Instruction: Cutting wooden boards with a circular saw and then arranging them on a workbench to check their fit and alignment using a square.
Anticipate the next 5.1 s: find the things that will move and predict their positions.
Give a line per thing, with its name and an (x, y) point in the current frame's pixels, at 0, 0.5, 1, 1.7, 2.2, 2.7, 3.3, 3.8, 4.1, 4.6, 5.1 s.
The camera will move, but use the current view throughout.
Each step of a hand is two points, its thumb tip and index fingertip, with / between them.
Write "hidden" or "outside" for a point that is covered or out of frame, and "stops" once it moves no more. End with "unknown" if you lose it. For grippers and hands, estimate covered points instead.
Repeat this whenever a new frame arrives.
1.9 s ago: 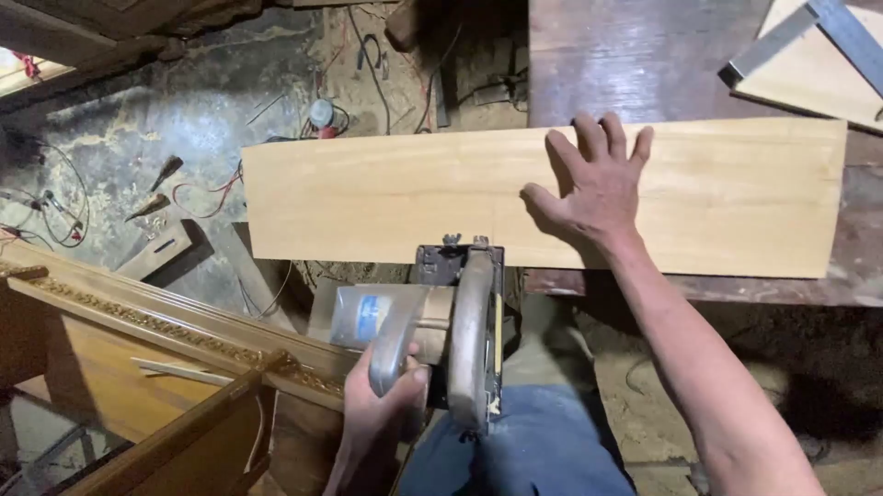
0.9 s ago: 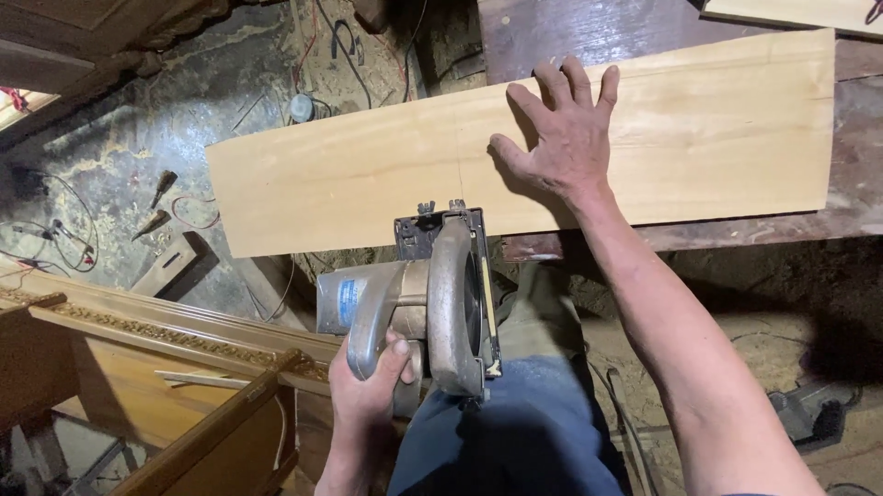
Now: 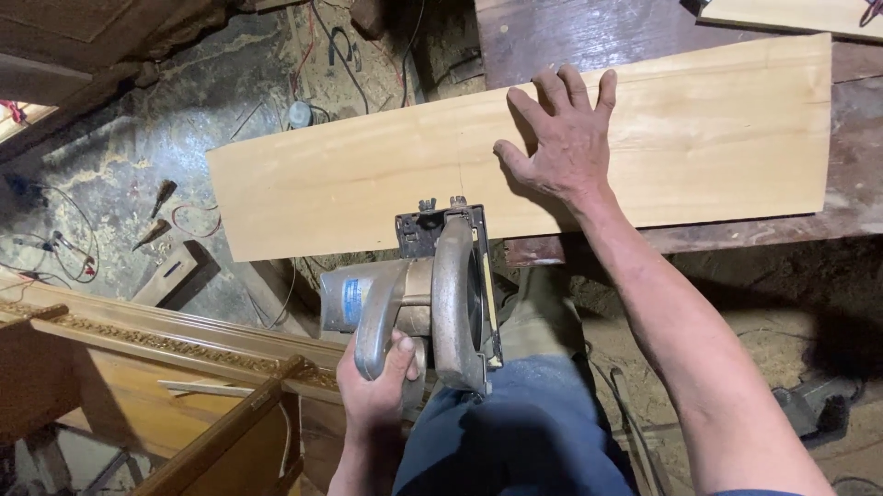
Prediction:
handheld circular saw: (419, 300) (417, 291) (417, 280) (413, 264) (411, 251) (411, 239) (408, 226) (408, 207) (409, 184) (414, 149) (389, 116)
left hand: (410, 336)/(406, 343) (407, 328)/(402, 333) (406, 317)/(401, 324) (400, 298)/(397, 306) (395, 281)/(391, 286) (392, 263)/(392, 269) (386, 246)/(385, 258) (380, 219)/(381, 238) (383, 189)/(377, 214) (379, 140)/(372, 170) (329, 102)/(324, 105)
right hand: (499, 146)/(512, 97) (499, 146)/(513, 100) (500, 146)/(514, 100) (500, 148)/(515, 104) (500, 148)/(514, 105) (498, 148)/(515, 106) (498, 146)/(515, 104) (498, 146)/(514, 106) (495, 142)/(512, 113) stops

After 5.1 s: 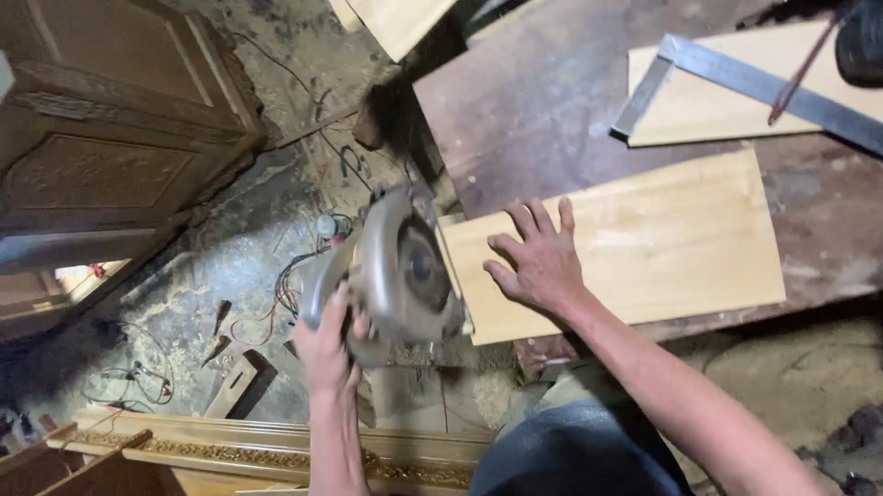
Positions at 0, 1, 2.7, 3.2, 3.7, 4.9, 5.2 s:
handheld circular saw: (389, 273) (408, 308) (424, 318) stops
pale square-edged wooden board: (614, 248) (566, 265) hidden (590, 245) (619, 280) (599, 261) (600, 253)
pale rectangular wooden offcut: (342, 341) (342, 341) (446, 253) (352, 312) (363, 334) (644, 399) (625, 387)
left hand: (339, 291)/(336, 289) (388, 318)/(379, 314) (445, 258)/(445, 257) (331, 353)/(335, 347) (300, 392)/(293, 414) (564, 291)/(562, 252) (566, 286)/(565, 246)
right hand: (485, 265)/(495, 244) (483, 246)/(498, 184) unknown

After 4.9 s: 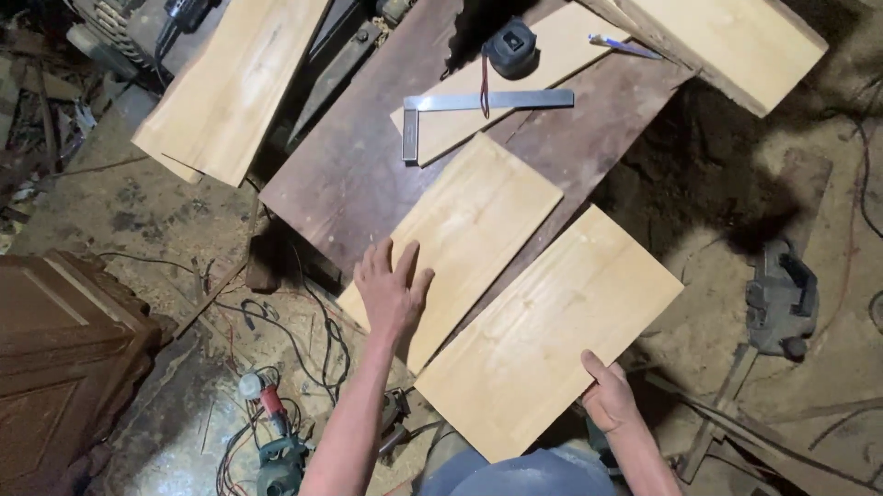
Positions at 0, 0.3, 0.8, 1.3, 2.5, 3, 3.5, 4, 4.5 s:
pale rectangular wooden offcut: (549, 331) (526, 339) (531, 330) (534, 317) (532, 314) (531, 322) (533, 321) (535, 318) (538, 315)
right hand: (586, 351)/(576, 341) (567, 339)/(563, 331) (572, 329)/(573, 326) (581, 334)/(582, 326) (588, 339)/(591, 332) (578, 333)/(582, 326) (580, 333)/(584, 327) (585, 339)/(589, 333) (591, 335)/(595, 331)

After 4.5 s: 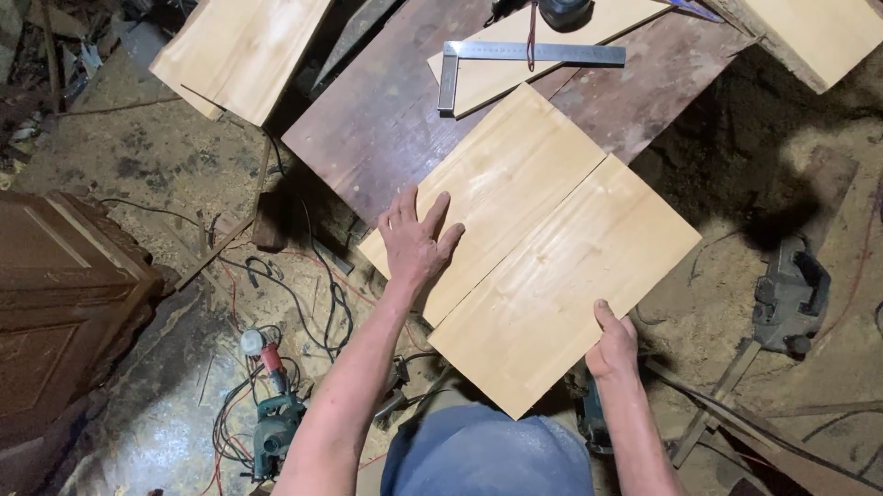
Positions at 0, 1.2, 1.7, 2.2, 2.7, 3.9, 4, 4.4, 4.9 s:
pale rectangular wooden offcut: (563, 284) (562, 285) (646, 260) (659, 260) (794, 153) (631, 88) (540, 177) (490, 225) (483, 198)
left hand: (464, 227)/(446, 197) (463, 229)/(446, 199) (463, 230)/(446, 200) (458, 236)/(452, 204) (679, 271)/(655, 252) (384, 203)/(399, 206) (349, 257)/(367, 247) (371, 306)/(389, 310) (394, 289)/(395, 294)
right hand: (608, 312)/(612, 309) (601, 315)/(604, 310) (665, 307)/(666, 290) (719, 267)/(677, 242) (796, 166)/(753, 160) (833, 135)/(778, 95) (727, 167)/(681, 142) (598, 164)/(588, 166) (576, 151)/(582, 143)

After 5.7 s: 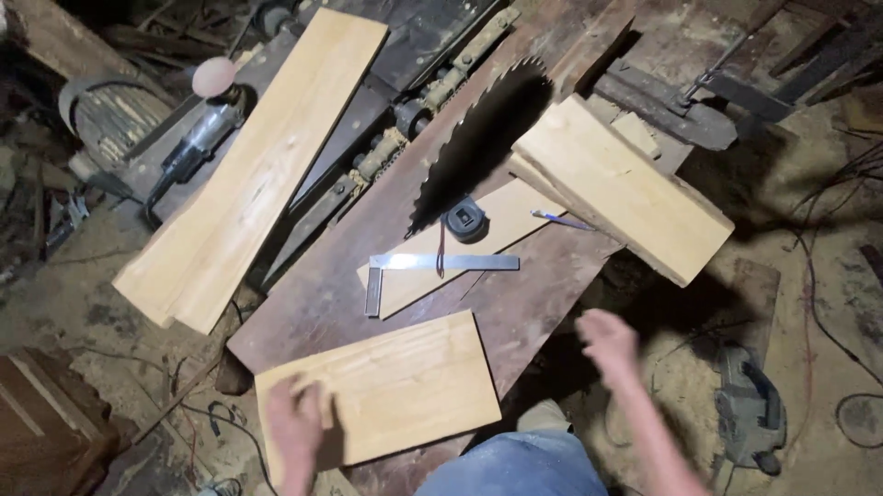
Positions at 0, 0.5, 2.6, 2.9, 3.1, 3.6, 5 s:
pale rectangular wooden offcut: (379, 393) (387, 382) (359, 419) (372, 423) (380, 426) (357, 417) (357, 417)
bark-edged board with knots: (625, 186) (627, 188) hidden (558, 267) (505, 269) (427, 311) (501, 231)
plain bark-edged board: hidden hidden (618, 168) (618, 168) (618, 168) (618, 168) (599, 165)
left hand: (318, 387)/(305, 377) (479, 249)/(474, 225) (264, 453)/(265, 443) (276, 448)/(277, 437) (290, 455)/(296, 452) (374, 414)/(352, 414) (437, 261)/(435, 248)
right hand: (582, 323)/(587, 314) (674, 261)/(686, 271) unknown

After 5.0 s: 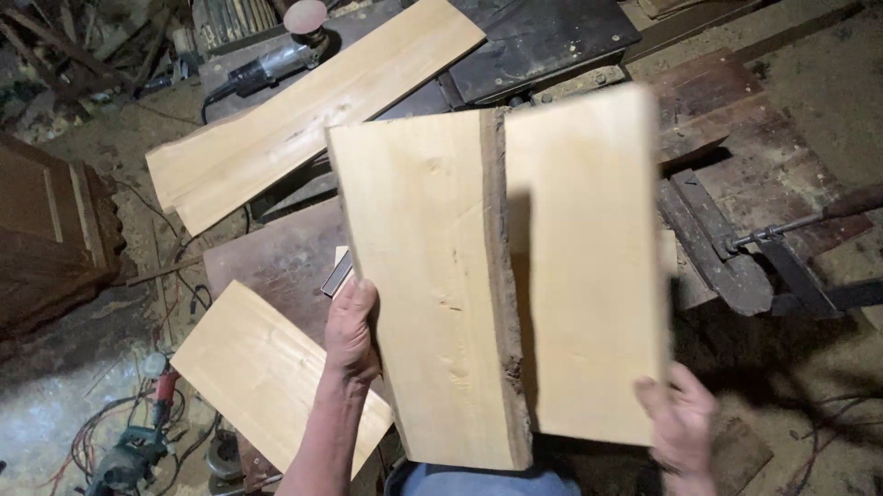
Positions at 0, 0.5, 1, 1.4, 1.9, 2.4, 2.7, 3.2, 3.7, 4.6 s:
bark-edged board with knots: (430, 289) (282, 351) (263, 409) (243, 392) (225, 378) (201, 372) (363, 326) (473, 348) (428, 406) (422, 427)
plain bark-edged board: (586, 269) (278, 202) (207, 311) (213, 312) (143, 295) (58, 275) (332, 265) (477, 331) (416, 452) hidden
left hand: (366, 283)/(378, 269) (242, 333)/(264, 304) (208, 417)/(218, 411) (208, 380)/(247, 351) (213, 389)/(247, 360) (196, 405)/(204, 382) (323, 359)/(318, 351) (383, 359)/(381, 333) (351, 382)/(369, 360) (366, 387)/(374, 364)
right hand: (639, 380)/(642, 365) (393, 399)/(392, 390) (502, 299)/(509, 276) (313, 413)/(313, 355) (280, 472)/(271, 429) (323, 415)/(321, 395) (450, 343)/(446, 323) (501, 339)/(491, 329) (481, 389)/(465, 360) (476, 401)/(468, 370)

